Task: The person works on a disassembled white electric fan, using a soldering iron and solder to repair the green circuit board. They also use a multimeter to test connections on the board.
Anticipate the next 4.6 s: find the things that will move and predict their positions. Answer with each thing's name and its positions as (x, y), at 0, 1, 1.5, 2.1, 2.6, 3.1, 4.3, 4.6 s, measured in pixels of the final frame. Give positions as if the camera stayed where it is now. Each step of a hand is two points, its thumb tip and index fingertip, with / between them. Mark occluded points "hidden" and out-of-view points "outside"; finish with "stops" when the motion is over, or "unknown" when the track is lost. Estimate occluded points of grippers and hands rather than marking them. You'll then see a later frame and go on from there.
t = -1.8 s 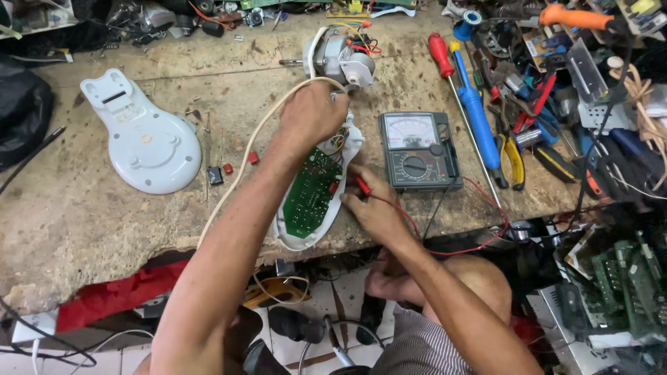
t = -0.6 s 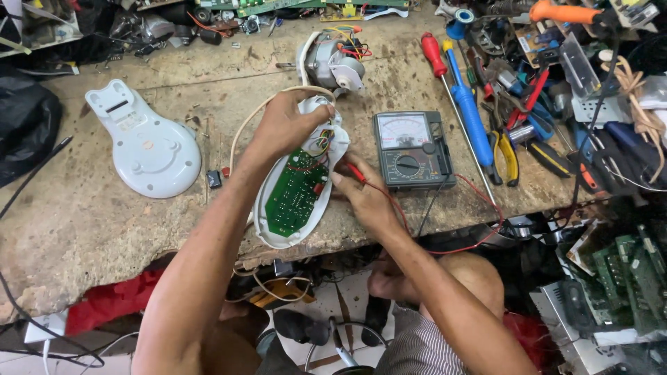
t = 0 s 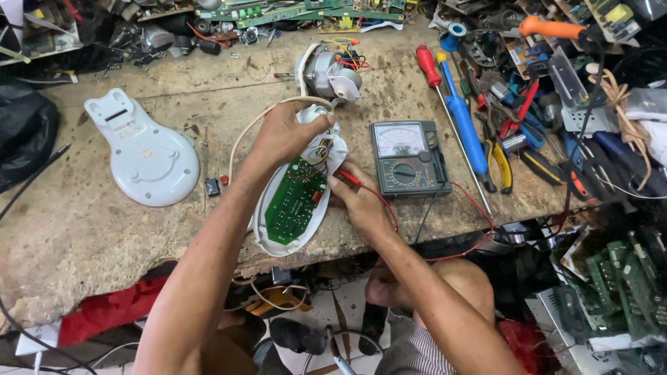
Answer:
white fan body with green circuit board and motor: (302, 185) (303, 172) (297, 172) (299, 169) (288, 168) (296, 168) (303, 164) (304, 165)
white plastic fan base cover: (144, 152) (144, 152) (144, 152) (144, 152) (144, 152) (144, 152) (144, 149) (140, 133)
red multimeter probe: (349, 178) (348, 165) (338, 165) (348, 168) (345, 173) (354, 172) stops
left hand: (338, 117)/(326, 107) (305, 105)/(290, 92) (271, 115)/(269, 93) (267, 114)/(265, 93) (245, 126)/(238, 111) (258, 128)/(248, 106) (142, 111)/(66, 82) (120, 87)/(68, 84)
right hand: (323, 176)/(326, 159) (328, 159)/(328, 137) (325, 156)/(320, 137) (331, 160)/(326, 148) (331, 163)/(324, 152) (336, 162)/(331, 158) (338, 159)/(332, 162) (340, 159)/(334, 164)

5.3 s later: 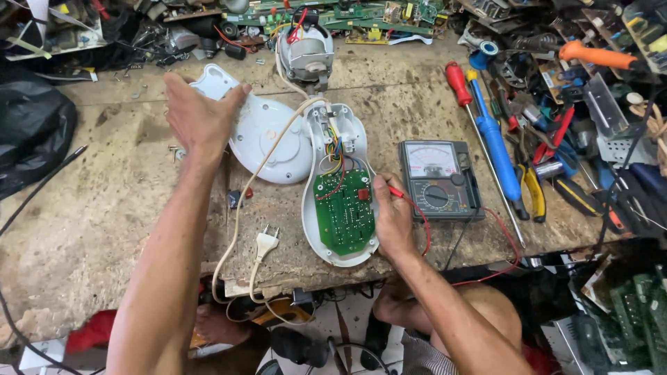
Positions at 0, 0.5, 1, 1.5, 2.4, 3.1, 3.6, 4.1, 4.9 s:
white plastic fan base cover: (261, 130) (287, 149) (288, 151) (299, 123) (313, 110) stops
red multimeter probe: (395, 192) (397, 191) (391, 192) (400, 178) (392, 190) stops
left hand: (248, 91)/(194, 84) (271, 111)/(221, 107) (267, 160)/(277, 109) (288, 140)/(274, 99) (290, 129)/(286, 93) (292, 187)/(297, 186) (305, 161)/(285, 127) (310, 192)/(296, 148) (316, 190)/(311, 156)
right hand: (380, 177)/(369, 183) (382, 176)/(373, 185) (374, 179)/(366, 182) (382, 164)/(372, 174) (381, 176)/(371, 179) (374, 180)/(365, 181) (375, 178)/(366, 174) (379, 181)/(370, 172) (355, 189)/(363, 173)

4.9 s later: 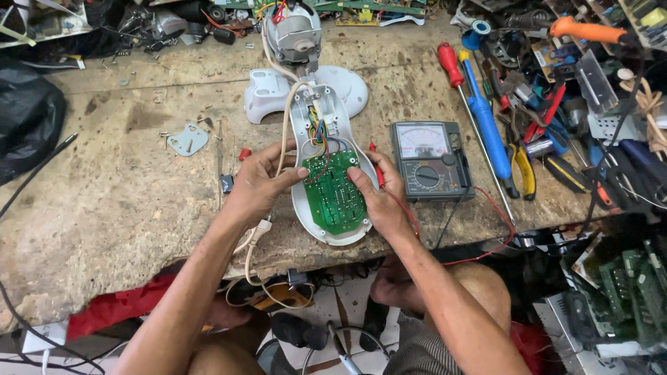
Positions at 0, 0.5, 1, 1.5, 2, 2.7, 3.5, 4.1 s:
left hand: (307, 171)/(301, 138) (302, 173)/(299, 143) (301, 177)/(298, 149) (257, 115)/(258, 113) (282, 105)/(251, 60) (263, 103)/(236, 57) (270, 215)/(261, 179) (319, 274)/(319, 261)
right hand: (346, 170)/(354, 154) (349, 167)/(353, 153) (347, 169)/(355, 153) (349, 174)/(356, 159) (349, 173)/(356, 159) (358, 170)/(363, 148) (510, 370)/outside (540, 147)/(559, 142)

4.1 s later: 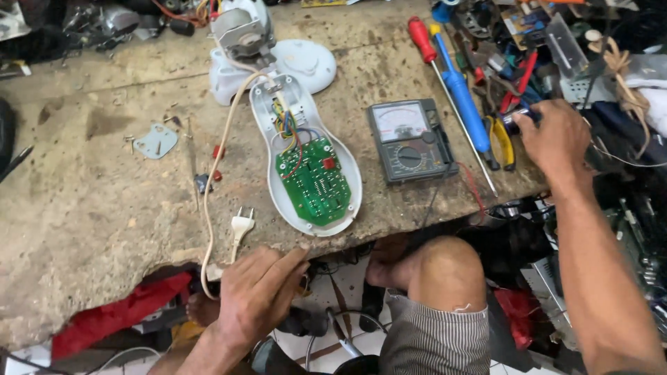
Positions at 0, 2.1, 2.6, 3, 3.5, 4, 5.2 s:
blue solder spool: (520, 118) (302, 259) (300, 265) (324, 305) (258, 245) (266, 248) (276, 250)
orange-handled soldering iron: hidden hidden (505, 263) (402, 278) (450, 255) (425, 250) (419, 251)
left hand: (305, 263)/(303, 250) (311, 250)/(305, 241) (305, 254)/(304, 248) (341, 299)/(338, 289) (278, 238)/(267, 228) (279, 238)/(273, 227) (284, 237)/(277, 230)
right hand: (515, 116)/(533, 109) (629, 195)/(608, 195) (504, 274)/(510, 257) (388, 282)/(388, 279) (451, 259)/(441, 242) (422, 248)/(416, 235) (414, 252)/(413, 243)

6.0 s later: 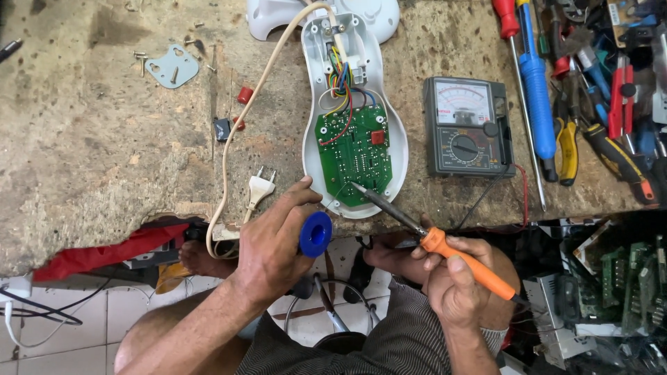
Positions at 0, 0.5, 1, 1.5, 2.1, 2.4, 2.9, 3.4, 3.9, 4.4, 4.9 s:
right hand: (455, 261)/(452, 247) (451, 259)/(451, 246) (446, 259)/(449, 245) (447, 259)/(448, 245) (450, 258)/(451, 247) (449, 259)/(449, 242) (445, 259)/(447, 245) (455, 262)/(455, 244) (445, 262)/(447, 244) (440, 262)/(442, 243) (449, 265)/(449, 247)

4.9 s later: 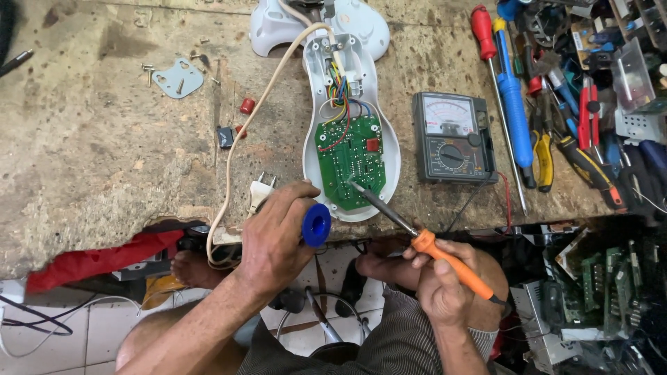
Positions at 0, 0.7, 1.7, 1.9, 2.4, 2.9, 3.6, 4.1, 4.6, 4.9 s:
blue solder spool: (316, 225) (315, 225) (316, 224) (316, 227) (318, 226) (318, 225) (316, 224) (316, 211) stops
orange-handled soldering iron: (448, 261) (439, 262) (445, 264) (444, 265) (440, 264) (441, 264) (452, 267) (465, 250) (447, 250) (444, 249)
left hand: (325, 208)/(314, 206) (323, 209)/(313, 206) (321, 209)/(313, 205) (322, 211)/(314, 207) (325, 212)/(315, 207) (323, 210)/(316, 208) (319, 207)/(314, 206) (322, 193)/(313, 193) stops
right hand: (440, 264)/(440, 247) (425, 266)/(429, 246) (438, 268)/(438, 251) (435, 268)/(435, 249) (430, 266)/(431, 250) (429, 265)/(432, 250) (448, 271)/(449, 253) (460, 253)/(457, 233) (440, 253)/(432, 241) (438, 255)/(435, 237)

